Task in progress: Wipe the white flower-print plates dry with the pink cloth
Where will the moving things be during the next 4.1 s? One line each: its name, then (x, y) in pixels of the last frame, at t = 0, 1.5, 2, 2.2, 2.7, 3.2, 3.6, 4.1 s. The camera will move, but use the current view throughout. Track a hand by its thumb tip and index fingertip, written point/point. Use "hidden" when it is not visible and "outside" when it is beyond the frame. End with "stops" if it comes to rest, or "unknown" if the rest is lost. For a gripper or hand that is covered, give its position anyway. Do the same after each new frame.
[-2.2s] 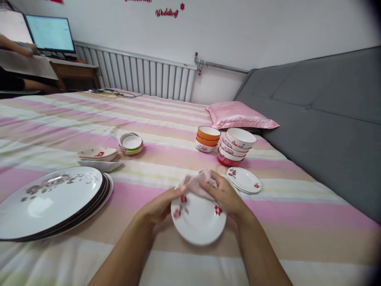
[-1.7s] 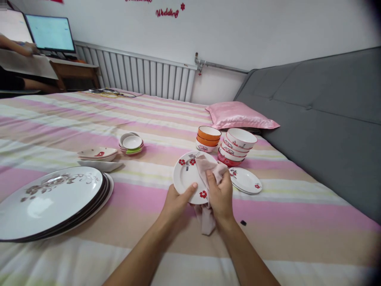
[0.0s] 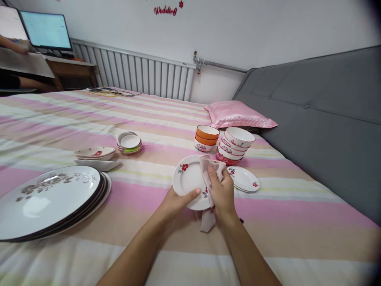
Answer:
small white plate with red flowers: (195, 183) (206, 179) (196, 182) (199, 189) (203, 217) (206, 208) (197, 183) (200, 193)
pink cloth: (210, 184) (218, 184) (209, 182) (208, 176) (196, 188) (205, 179) (211, 183) (207, 176)
left hand: (203, 190)/(197, 174) (194, 185)/(199, 194) (201, 194)/(197, 192) (201, 201)/(197, 194) (198, 226)/(200, 214) (198, 206)/(204, 203) (203, 191)/(199, 183) (202, 204)/(199, 195)
right hand: (211, 167)/(210, 166) (218, 165)/(216, 163) (209, 169)/(209, 168) (209, 171)/(209, 169) (200, 189)/(200, 188) (207, 179)/(204, 176) (211, 167)/(210, 166) (207, 172)/(208, 173)

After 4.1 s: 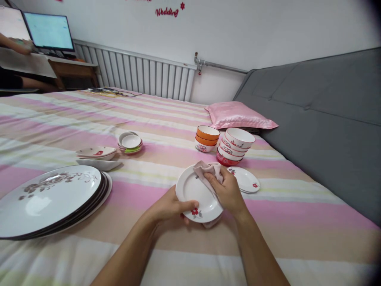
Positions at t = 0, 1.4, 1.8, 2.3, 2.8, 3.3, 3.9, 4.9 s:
small white plate with red flowers: (200, 193) (197, 182) (200, 192) (203, 225) (202, 195) (197, 183) (200, 202) (181, 171)
pink cloth: (207, 176) (211, 182) (208, 175) (195, 194) (210, 174) (210, 183) (205, 178) (208, 196)
left hand: (202, 204)/(199, 195) (201, 192)/(198, 182) (201, 204)/(201, 193) (194, 232)/(198, 225) (195, 190)/(200, 196) (202, 193)/(200, 188) (201, 214)/(197, 212) (186, 179)/(183, 181)
right hand: (207, 173)/(208, 173) (210, 168)/(210, 167) (208, 172)/(209, 172) (195, 197)/(195, 191) (208, 172)/(207, 170) (209, 168)/(209, 167) (204, 177)/(204, 177) (216, 168)/(218, 156)

